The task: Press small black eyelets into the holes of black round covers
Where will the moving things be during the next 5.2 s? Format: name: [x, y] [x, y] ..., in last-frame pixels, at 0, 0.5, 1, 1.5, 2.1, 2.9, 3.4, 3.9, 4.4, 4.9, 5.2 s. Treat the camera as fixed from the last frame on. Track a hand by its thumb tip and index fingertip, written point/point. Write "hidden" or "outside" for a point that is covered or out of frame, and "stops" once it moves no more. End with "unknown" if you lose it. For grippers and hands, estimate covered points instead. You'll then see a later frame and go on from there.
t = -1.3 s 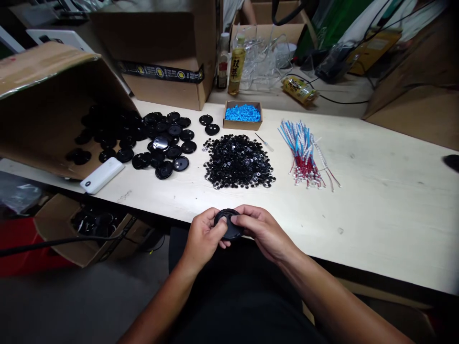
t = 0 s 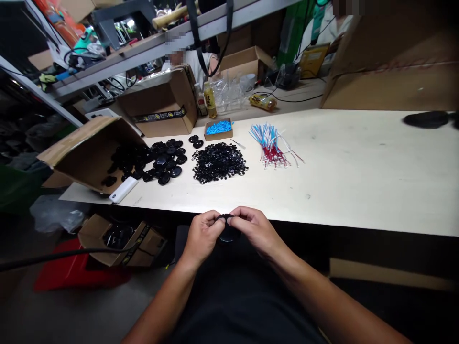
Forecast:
black round plastic cover: [229, 228] [244, 246] [239, 245] [232, 231] [235, 237] [238, 205] [242, 180] [241, 173] [221, 176] [207, 180] [207, 182]
left hand: [227, 219]/[224, 228] [243, 235]/[237, 246] [237, 234]/[232, 245] [229, 222]/[229, 233] [230, 228]/[232, 239] [238, 200]/[236, 209] [241, 173]/[242, 183] [240, 168]/[241, 178] [221, 168]/[222, 179] [205, 173]/[210, 183] [204, 174]/[210, 184]
right hand: [229, 219]/[232, 223] [243, 236]/[246, 238] [238, 234]/[241, 237] [234, 224]/[238, 229] [236, 230]/[241, 235] [238, 195]/[240, 201] [242, 173]/[243, 178] [241, 163]/[240, 169] [220, 168]/[222, 173] [206, 173]/[209, 178] [206, 174]/[209, 181]

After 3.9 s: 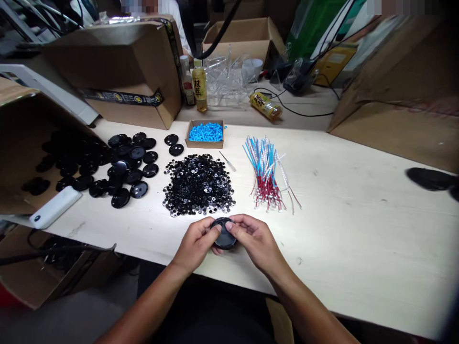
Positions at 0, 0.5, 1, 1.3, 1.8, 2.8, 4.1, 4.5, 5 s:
black round plastic cover: [224, 233] [195, 238] [172, 246] [171, 249] [170, 251] [173, 252] [172, 259] stops
left hand: [225, 225]/[223, 236] [196, 227]/[196, 240] [170, 236]/[177, 245] [168, 240]/[176, 248] [167, 244]/[174, 252] [171, 243]/[173, 254] [171, 249]/[171, 260] [172, 251]/[170, 263] [171, 248]/[171, 259]
right hand: [227, 224]/[224, 224] [195, 228]/[197, 227] [170, 238]/[176, 237] [170, 240]/[176, 243] [167, 242]/[176, 245] [173, 245]/[178, 248] [170, 246]/[177, 250] [173, 246]/[177, 250] [172, 242]/[175, 249]

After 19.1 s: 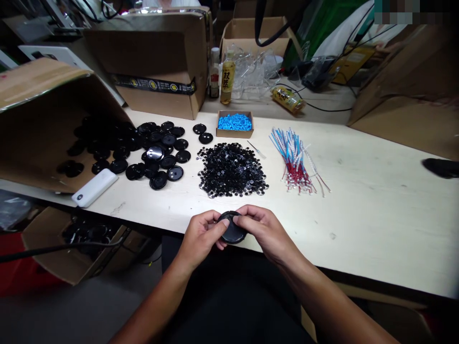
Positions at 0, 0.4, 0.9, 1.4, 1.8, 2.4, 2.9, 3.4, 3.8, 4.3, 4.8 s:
black round plastic cover: [233, 227] [232, 228] [233, 229] [228, 228] [212, 221] [192, 208] [190, 209] [192, 214] [203, 220] [231, 202] [240, 189]
left hand: [230, 220]/[228, 228] [230, 217]/[227, 228] [231, 219]/[227, 229] [225, 217]/[222, 230] [209, 214]/[207, 225] [189, 200]/[190, 209] [188, 202]/[188, 211] [189, 208]/[189, 214] [203, 215]/[202, 217] [231, 196]/[224, 197] [245, 179]/[230, 177]
right hand: [233, 217]/[235, 221] [233, 217]/[235, 223] [231, 216]/[232, 222] [226, 215]/[229, 222] [208, 211]/[212, 216] [190, 200]/[193, 203] [192, 205]/[196, 208] [191, 207]/[196, 211] [203, 213]/[205, 213] [231, 196]/[226, 191] [244, 182]/[236, 175]

